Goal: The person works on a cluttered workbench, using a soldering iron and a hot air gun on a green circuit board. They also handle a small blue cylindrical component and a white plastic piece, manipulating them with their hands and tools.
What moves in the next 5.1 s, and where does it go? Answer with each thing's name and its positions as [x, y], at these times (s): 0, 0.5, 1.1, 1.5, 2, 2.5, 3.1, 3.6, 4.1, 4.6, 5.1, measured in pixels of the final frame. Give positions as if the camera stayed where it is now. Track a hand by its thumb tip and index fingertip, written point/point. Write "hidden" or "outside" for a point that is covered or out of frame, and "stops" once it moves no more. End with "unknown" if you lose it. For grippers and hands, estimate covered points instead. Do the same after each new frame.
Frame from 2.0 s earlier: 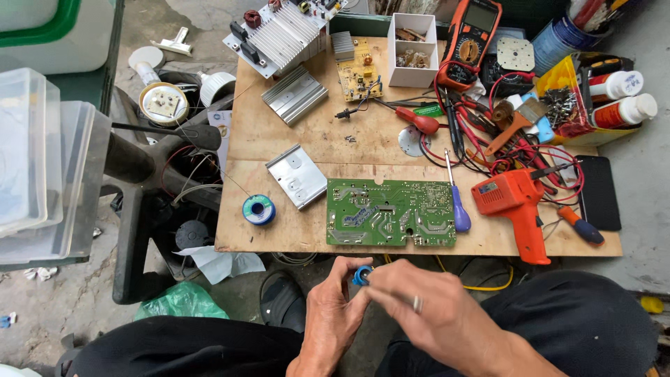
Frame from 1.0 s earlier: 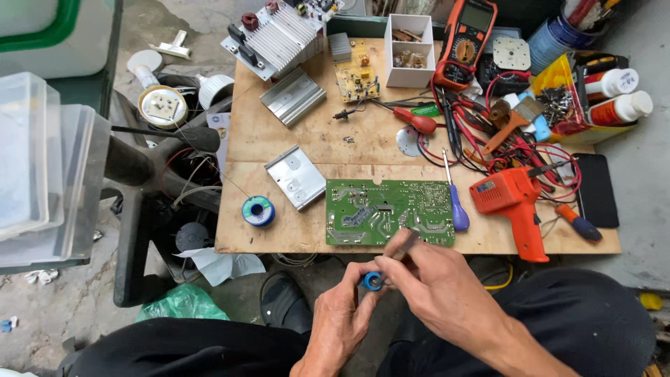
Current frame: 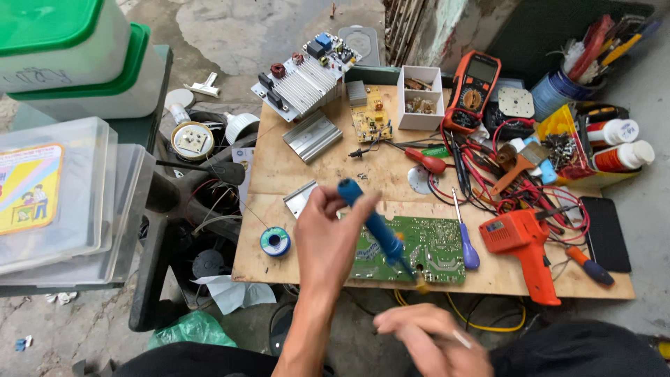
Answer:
blue desoldering pump with yellow plunger: [383, 236] [421, 180] [385, 146] [384, 146] [373, 137] [369, 139] [410, 216] [417, 249] [417, 256] [419, 260] [425, 261]
small blue pump nozzle: hidden hidden [371, 219] [357, 214] [343, 226] [342, 232] [307, 223] [312, 244] [316, 250] stops
metal tweezers: [445, 333] [406, 167] [346, 132] [343, 139] hidden hidden hidden [418, 296] [422, 304] [424, 307] [428, 310]
left hand: [375, 195]/[357, 199] [354, 171]/[355, 182] [353, 191]/[366, 190] [351, 206]/[348, 202] [332, 218]/[335, 220] [333, 228]/[332, 227] [295, 230]/[296, 217] [300, 252]/[303, 236] [301, 254]/[310, 240] stops
right hand: [401, 322]/[384, 332] [401, 179]/[410, 191] [358, 152]/[368, 163] [362, 148]/[372, 163] [348, 142]/[363, 152] [349, 147]/[363, 164] [422, 208]/[413, 229] [439, 243]/[424, 260] [438, 253]/[416, 251] [440, 257]/[421, 252] [447, 259]/[425, 257]

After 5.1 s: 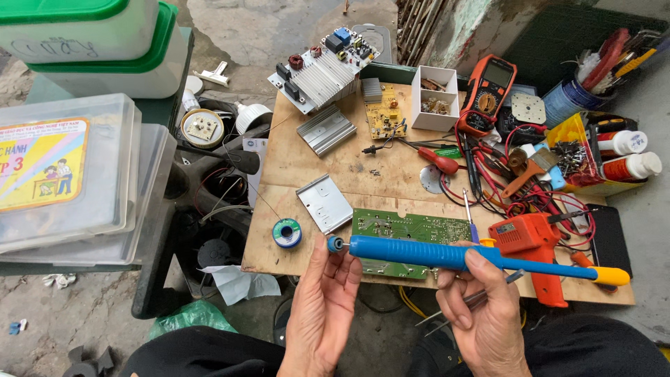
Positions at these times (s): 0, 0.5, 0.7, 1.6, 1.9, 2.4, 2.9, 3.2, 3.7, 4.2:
blue desoldering pump with yellow plunger: [448, 257] [440, 259] [433, 263] [428, 271] [417, 277] [369, 275] [380, 222] [395, 246] [395, 251] [397, 225]
small blue pump nozzle: [335, 244] [341, 247] [340, 248] [339, 245] [332, 245] [319, 219] [387, 193] [435, 210] [435, 223] [406, 199]
metal tweezers: [473, 301] [465, 301] [457, 307] [450, 320] [435, 329] [389, 339] [433, 201] [461, 181] stops
left hand: [320, 243]/[329, 236] [330, 245]/[334, 241] [331, 243]/[332, 241] [329, 243]/[341, 236] [333, 248]/[347, 233] [337, 246]/[341, 210] [401, 220]/[383, 180] [431, 239]/[424, 212] [433, 248]/[431, 216] [415, 227]/[403, 190]
right hand: [471, 256]/[448, 253] [459, 257]/[436, 253] [452, 260]/[433, 278] [445, 271]/[425, 291] [436, 272]/[415, 294] [391, 272]/[353, 292] [412, 206]/[420, 200] [448, 174]/[425, 188] [438, 225]/[434, 220] [438, 210]/[426, 192]

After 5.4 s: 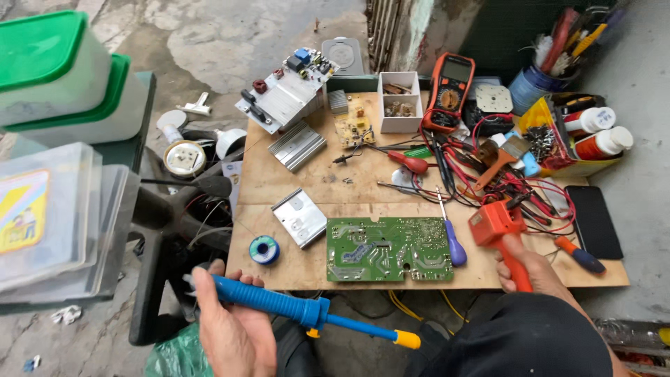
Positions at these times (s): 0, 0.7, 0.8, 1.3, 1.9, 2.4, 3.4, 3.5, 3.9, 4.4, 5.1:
blue desoldering pump with yellow plunger: [288, 307] [240, 222] [245, 207] [232, 203] [233, 205] [232, 203] [234, 206] stops
orange soldering gun: [499, 228] [548, 90] [423, 139] [379, 169] [378, 171] [376, 173] [382, 174] [382, 177] [383, 172] [382, 176] [380, 178]
left hand: [194, 274]/[218, 263] [113, 101]/[167, 109] [140, 96]/[189, 103] [157, 116]/[204, 126] [164, 120]/[209, 129] [165, 117]/[204, 127] [165, 115]/[209, 125] stops
right hand: [508, 238]/[498, 258] [470, 136]/[474, 126] [391, 168]/[397, 176] [357, 188]/[361, 202] [355, 190]/[360, 202] [354, 191]/[359, 206] [358, 192]/[363, 201] [358, 194]/[363, 205] [358, 189]/[362, 198] [358, 193]/[364, 203] [356, 195]/[361, 204]

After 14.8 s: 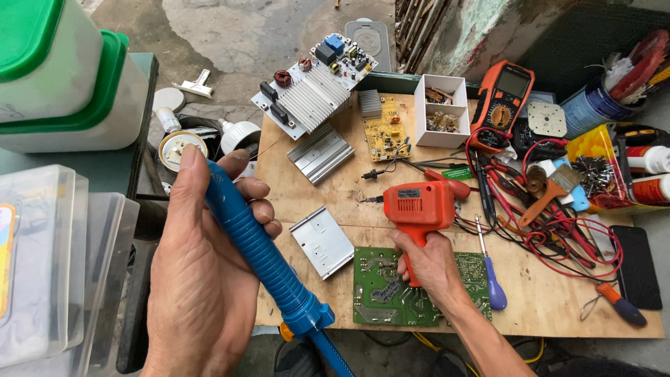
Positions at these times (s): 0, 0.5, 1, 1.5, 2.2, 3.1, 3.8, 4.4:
blue desoldering pump with yellow plunger: [278, 280] [282, 279] [280, 279] [276, 272] [232, 275] [243, 266] [292, 310] outside
small blue pump nozzle: hidden hidden hidden [160, 164] [217, 177] [221, 165] [349, 264] [353, 310]
orange soldering gun: [419, 209] [420, 210] [423, 207] [522, 167] [507, 115] [502, 119] outside [636, 238]
left hand: [185, 152]/[245, 157] [188, 149]/[247, 156] [186, 150]/[244, 157] [201, 147]/[214, 152] [215, 194]/[238, 185] [225, 190]/[201, 163] [329, 277]/[339, 250] [349, 317]/[346, 300]
right hand: [393, 233]/[395, 245] [393, 234]/[393, 250] [397, 233]/[396, 242] [475, 185]/[475, 175] [478, 146]/[483, 161] [475, 147]/[480, 163] [638, 215]/[608, 219] [567, 266]/[556, 257]

